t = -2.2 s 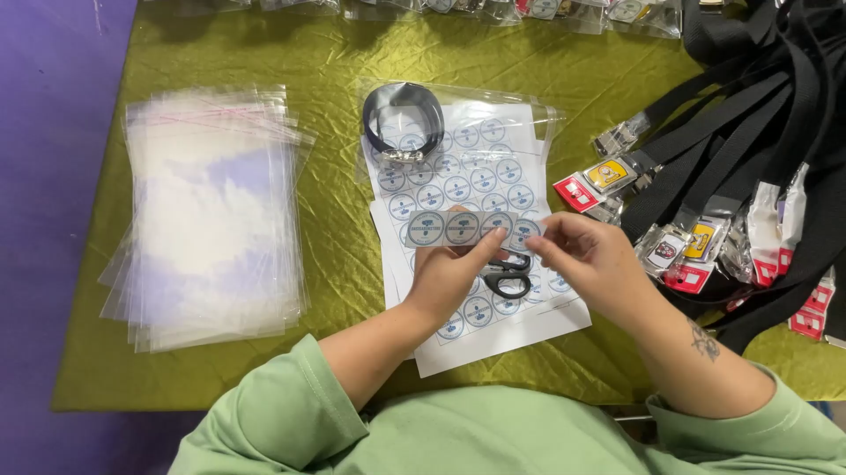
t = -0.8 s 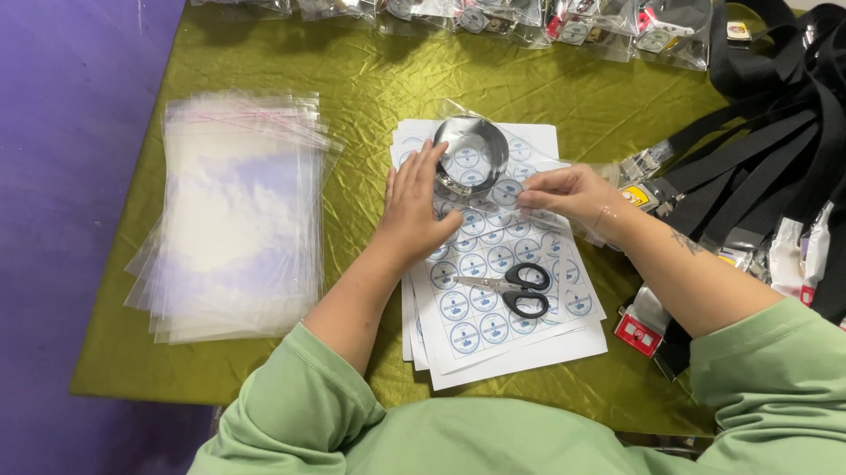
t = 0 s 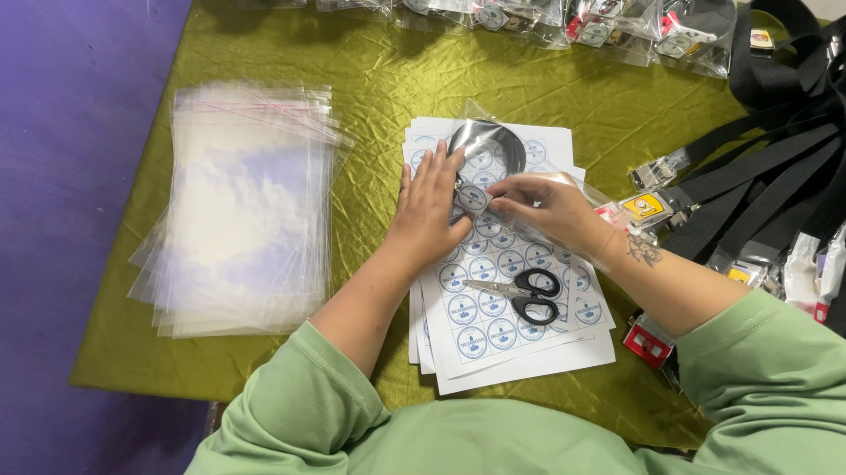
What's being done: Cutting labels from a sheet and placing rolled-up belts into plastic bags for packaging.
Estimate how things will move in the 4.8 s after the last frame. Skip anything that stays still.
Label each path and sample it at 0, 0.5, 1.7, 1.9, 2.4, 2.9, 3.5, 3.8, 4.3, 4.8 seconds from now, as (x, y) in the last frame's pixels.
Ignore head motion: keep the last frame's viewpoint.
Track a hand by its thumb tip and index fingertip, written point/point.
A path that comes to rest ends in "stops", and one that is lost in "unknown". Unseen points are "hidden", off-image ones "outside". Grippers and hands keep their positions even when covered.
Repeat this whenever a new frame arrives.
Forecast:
clear bag with rolled black belt: (502, 172) (501, 170) (501, 162) (484, 155) (492, 158) (532, 198) (536, 208) (538, 204) (539, 206) (538, 213)
left hand: (464, 220)/(462, 151) (469, 221)/(462, 150) (453, 205)/(452, 156) (465, 201)/(439, 155) (463, 172)/(440, 148) (469, 171)/(464, 140) (479, 178)/(479, 173) (482, 180)/(468, 159) (487, 180)/(494, 156) (489, 182)/(482, 137)
right hand: (498, 203)/(490, 194) (478, 198)/(492, 194) (513, 184)/(503, 173) (598, 154)/(583, 133) (540, 169)/(536, 176) (627, 188)/(612, 197) (606, 204)/(600, 197) (614, 204)/(641, 177) (611, 202)/(620, 183) (618, 198)/(616, 190)

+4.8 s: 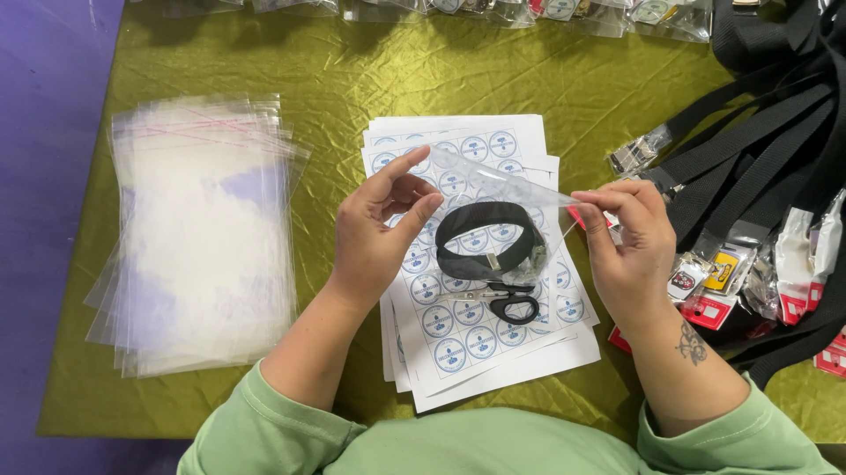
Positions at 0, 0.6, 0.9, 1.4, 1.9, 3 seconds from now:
clear bag with rolled black belt: (492, 230) (496, 235) (514, 217) (506, 214) (500, 222) outside
left hand: (438, 198)/(425, 150) (439, 201)/(434, 201) (375, 206)/(480, 180) (459, 206)/(477, 188) (457, 202)/(458, 201) (470, 234)/(466, 201)
right hand: (583, 200)/(581, 191) (603, 209)/(594, 213) (613, 198)/(599, 202) (561, 216)/(545, 198) (542, 223)/(518, 216) outside

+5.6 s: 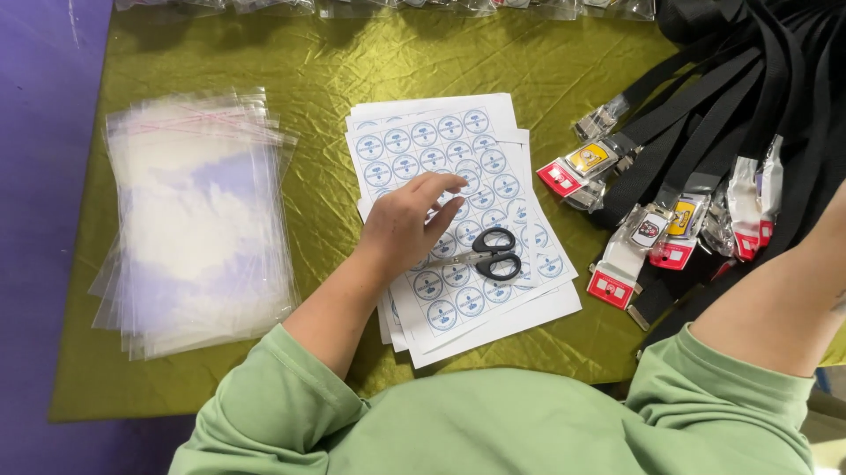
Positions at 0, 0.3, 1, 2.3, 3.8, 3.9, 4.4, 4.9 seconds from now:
black belt with yellow buckle and red tag: (789, 86) (789, 86) (574, 108) (517, 203) (473, 201) (472, 200) (446, 126) (420, 195)
left hand: (459, 201)/(462, 186) (453, 204)/(457, 192) (467, 203)/(458, 161) (360, 135)/(360, 126) (474, 209)/(468, 168) (451, 190)/(454, 193) (309, 146)/(331, 145) (461, 215)/(452, 165)

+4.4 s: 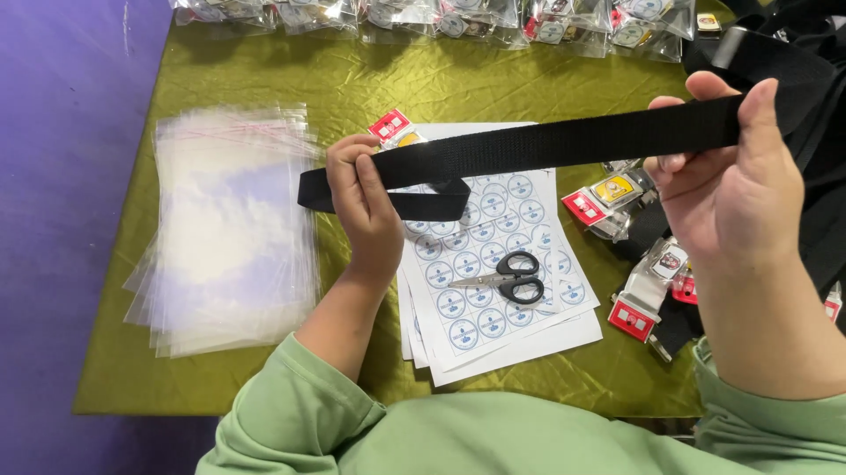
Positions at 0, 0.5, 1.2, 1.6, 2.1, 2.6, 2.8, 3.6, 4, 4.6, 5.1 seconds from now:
black belt with yellow buckle and red tag: (489, 150) (454, 213) (445, 237) (444, 246) (440, 250) (442, 253) (454, 253) (459, 249) (472, 250) (485, 245) (490, 213)
left hand: (359, 160)/(378, 161) (495, 235)/(487, 187) (452, 195)/(455, 168) (424, 206)/(429, 203) (484, 223)/(470, 201) (461, 220)/(457, 207) (476, 222)/(474, 210) (495, 234)/(474, 200) (491, 219)/(470, 188) (486, 260)/(492, 210) (478, 237)/(489, 199)
right hand: (768, 87)/(695, 86) (558, 154)/(539, 164) (567, 162)/(565, 144) (557, 187)/(551, 167) (549, 180)/(541, 166) (533, 285)/(523, 264) (526, 230)/(522, 228) (522, 237)/(517, 228) (523, 207)/(517, 181) (512, 204)/(508, 190) (528, 204)/(518, 209)

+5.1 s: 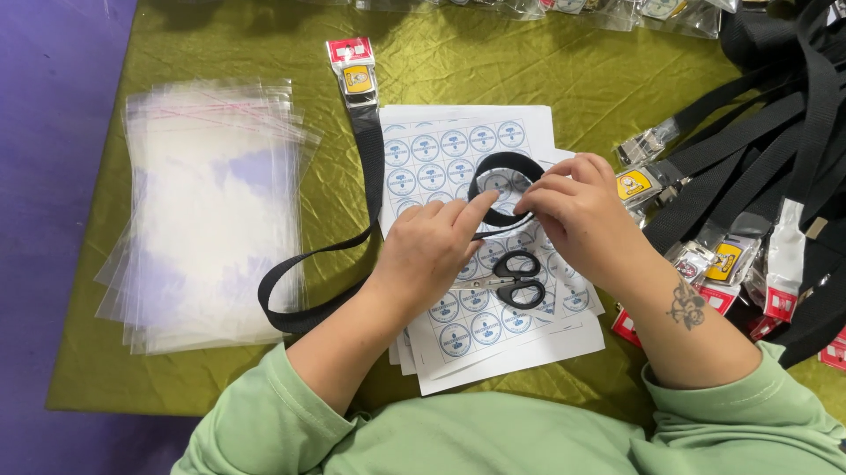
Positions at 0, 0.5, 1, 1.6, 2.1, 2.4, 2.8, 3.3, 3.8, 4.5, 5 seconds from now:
black belt with yellow buckle and red tag: (489, 211) (475, 203) (484, 202) (507, 206) (542, 204) (525, 212) (458, 204) (475, 189) (463, 192) (472, 191) (516, 183)
left hand: (475, 237)/(489, 196) (478, 228)/(467, 232) (478, 219)/(470, 210) (488, 220)/(491, 209) (516, 249)/(516, 214) (505, 248)/(510, 229) (458, 191)/(459, 173) (477, 221)/(467, 175) (481, 211)/(497, 196) (458, 217)/(457, 145) (505, 240)/(504, 208)
right hand: (533, 202)/(521, 208) (517, 197)/(527, 165) (513, 218)/(518, 205) (532, 218)/(542, 143) (570, 158)/(597, 149) (535, 175)/(553, 172) (493, 249)/(485, 219) (503, 229)/(495, 225) (492, 233)/(491, 226) (509, 220)/(510, 193) (537, 211)/(526, 214)

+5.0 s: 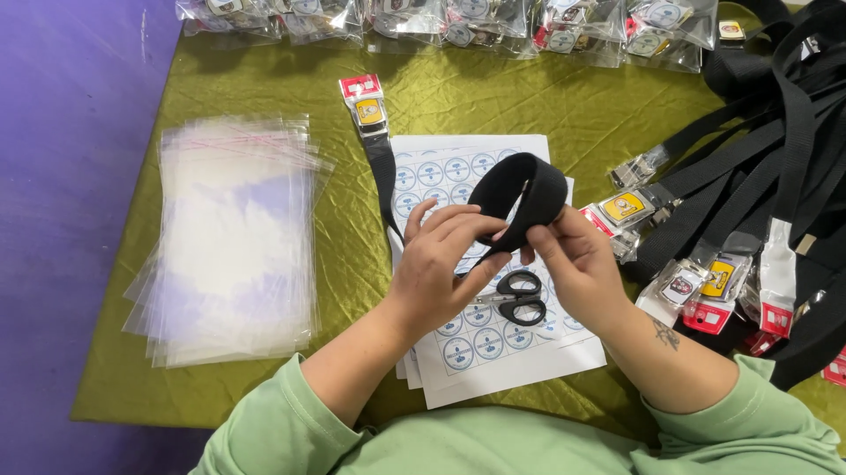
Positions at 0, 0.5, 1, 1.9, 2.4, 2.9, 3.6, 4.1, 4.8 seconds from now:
black belt with yellow buckle and red tag: (516, 205) (506, 204) (539, 172) (503, 280) (494, 265) (475, 228) (483, 239) (473, 216) (481, 224)
left hand: (507, 257)/(504, 227) (505, 261)/(502, 250) (464, 216)/(450, 196) (363, 170)/(419, 162) (432, 195)/(471, 175) (428, 187)/(446, 192) (418, 195)/(479, 216) (449, 205)/(428, 179) (444, 194)/(431, 186)
right hand: (535, 231)/(525, 234) (543, 239)/(527, 215) (551, 217)/(538, 207) (563, 274)/(535, 284) (529, 233)/(503, 232) (507, 292)/(499, 214) (488, 294)/(484, 282) (514, 231)/(538, 175) (483, 274)/(483, 260)

